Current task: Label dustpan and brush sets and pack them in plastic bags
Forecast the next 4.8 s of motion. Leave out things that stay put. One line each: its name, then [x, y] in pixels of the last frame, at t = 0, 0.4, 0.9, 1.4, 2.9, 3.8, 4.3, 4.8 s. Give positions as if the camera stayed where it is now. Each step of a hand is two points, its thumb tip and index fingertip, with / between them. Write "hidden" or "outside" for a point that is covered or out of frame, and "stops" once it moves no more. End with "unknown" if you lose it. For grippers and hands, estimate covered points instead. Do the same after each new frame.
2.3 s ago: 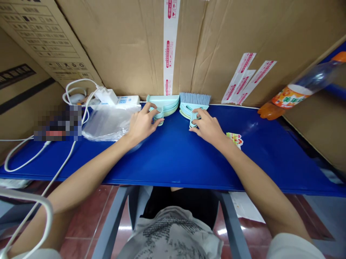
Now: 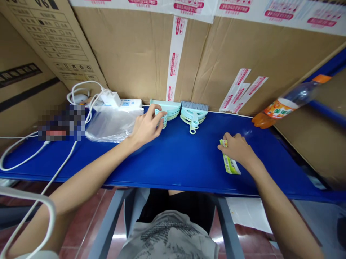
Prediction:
green and yellow label card: [230, 160] [220, 154] [219, 151] [219, 151] [219, 151] [219, 156] [230, 158] [231, 158]
light blue dustpan: [167, 108] [167, 108] [167, 108] [168, 109] [174, 157] [159, 150] stops
left hand: [162, 119]/[165, 114] [161, 119]/[165, 114] [162, 117]/[163, 114] [166, 118]/[160, 117] [166, 168]/[178, 161] [169, 148]/[172, 148] [163, 118]/[161, 116] [162, 114]/[159, 114]
right hand: [221, 144]/[224, 140] [211, 139]/[213, 135] [220, 109]/[216, 107] [232, 111]/[230, 112] [180, 143]/[176, 142] [208, 144]/[213, 136] [219, 145]/[222, 140] unknown

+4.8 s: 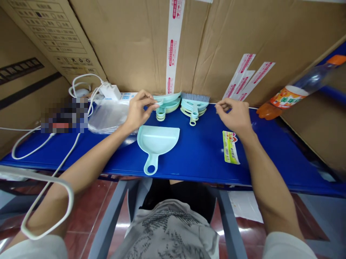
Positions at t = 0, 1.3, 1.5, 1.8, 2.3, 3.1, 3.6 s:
light blue dustpan: [167, 100] [201, 142] stops
left hand: [160, 105]/[157, 105] [178, 146]/[184, 133] [178, 145]/[183, 129] [179, 143]/[184, 129] [180, 142]/[185, 129] [142, 119]/[134, 101] [136, 119]/[134, 105]

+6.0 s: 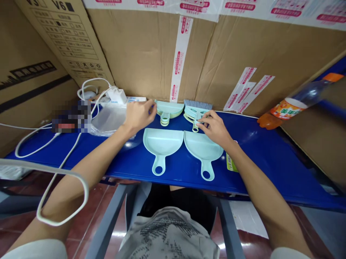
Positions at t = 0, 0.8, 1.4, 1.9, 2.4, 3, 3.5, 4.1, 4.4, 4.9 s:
light blue dustpan: [163, 142] [163, 142] [163, 142] [163, 142] [162, 141] [179, 111] [182, 113] [180, 108] stops
light blue hand brush: [197, 110] [185, 115] [161, 140] [161, 142] [162, 139] [182, 106] [185, 112] [183, 108] stops
left hand: [156, 107]/[155, 111] [161, 106]/[156, 110] [146, 94]/[145, 101] [150, 99]/[149, 105] [151, 100]/[151, 107] [155, 95]/[158, 106] [171, 118]/[171, 111] [169, 116]/[166, 105] [169, 117]/[165, 105] [163, 103]/[165, 107]
right hand: [198, 124]/[196, 124] [199, 128]/[194, 129] [155, 172]/[159, 171] [150, 182]/[154, 168] [159, 167]/[159, 157] [218, 124]/[216, 118] unknown

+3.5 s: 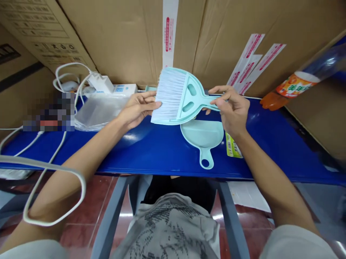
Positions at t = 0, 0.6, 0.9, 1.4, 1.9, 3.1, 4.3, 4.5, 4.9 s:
light blue dustpan: [178, 99] [175, 92] [175, 93] [174, 93] [172, 96] [152, 140] [158, 142] [157, 140] [154, 135]
light blue hand brush: [181, 96] [177, 91] [177, 92] [176, 94] [174, 96] [152, 139] [158, 141] [157, 140] [155, 134]
light blue hand brush: [194, 95] [194, 95] [194, 95] [194, 95] [194, 95] [194, 95] [195, 96] [194, 96] [204, 82]
left hand: [164, 104]/[164, 96] [162, 102]/[158, 89] [162, 103]/[157, 89] [153, 86]/[157, 92] [159, 94]/[156, 96] [152, 126]/[156, 122] [152, 163]/[180, 126] [153, 161]/[178, 125] [156, 152]/[177, 124]

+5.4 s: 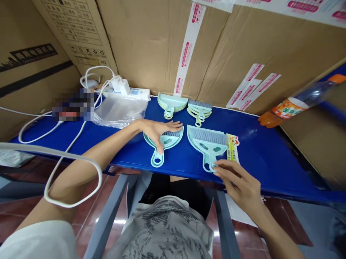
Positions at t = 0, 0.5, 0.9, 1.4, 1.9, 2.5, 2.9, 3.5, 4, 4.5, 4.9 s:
light blue dustpan: [207, 142] [207, 142] [207, 142] [195, 100] [192, 105] [183, 99] [182, 106] [183, 108] [179, 107] [181, 105] [178, 110]
light blue hand brush: [208, 142] [206, 141] [206, 141] hidden hidden [185, 102] [185, 107] [185, 109] [183, 108] [184, 107] [181, 110]
left hand: [160, 156]/[184, 129] [161, 154]/[184, 129] [177, 134]/[185, 125] [167, 92]/[181, 100] [177, 114]/[177, 90] [175, 100]/[174, 102] [179, 105]/[176, 107] [178, 105]/[175, 110] [163, 89]/[174, 97] [169, 106]/[178, 87] [168, 106]/[178, 84]
right hand: [221, 172]/[211, 170] [201, 175]/[202, 150] [217, 169]/[204, 160] [237, 92]/[232, 93] [213, 107]/[220, 109] [209, 109]/[208, 116] [201, 115]/[200, 120] [202, 115]/[202, 121] [201, 117]/[199, 122] [201, 115]/[200, 120] [200, 118]/[198, 123]

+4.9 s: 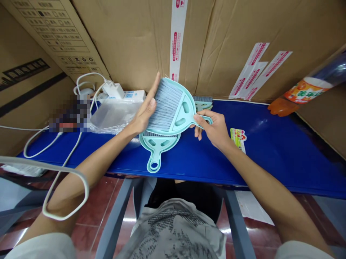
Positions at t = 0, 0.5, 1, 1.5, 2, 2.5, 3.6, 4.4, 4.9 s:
light blue dustpan: [171, 109] [168, 113] [170, 111] [208, 150] [204, 149] [204, 141] stops
light blue hand brush: [173, 109] [171, 114] [173, 113] [210, 150] [205, 147] [204, 140] stops
left hand: [155, 106]/[165, 80] [159, 109]/[171, 86] [156, 101]/[168, 89] [162, 103]/[165, 105] [179, 136]/[185, 135] [178, 134]/[183, 130] [180, 139]/[187, 127] [181, 141]/[188, 133] [180, 141]/[188, 132]
right hand: [193, 115]/[194, 121] [191, 119]/[191, 124] [192, 116]/[193, 122] [235, 162]/[237, 165] [213, 183]/[210, 164] [198, 175]/[202, 156] [231, 137]/[240, 129] [198, 121]/[199, 111] [195, 119]/[198, 114]

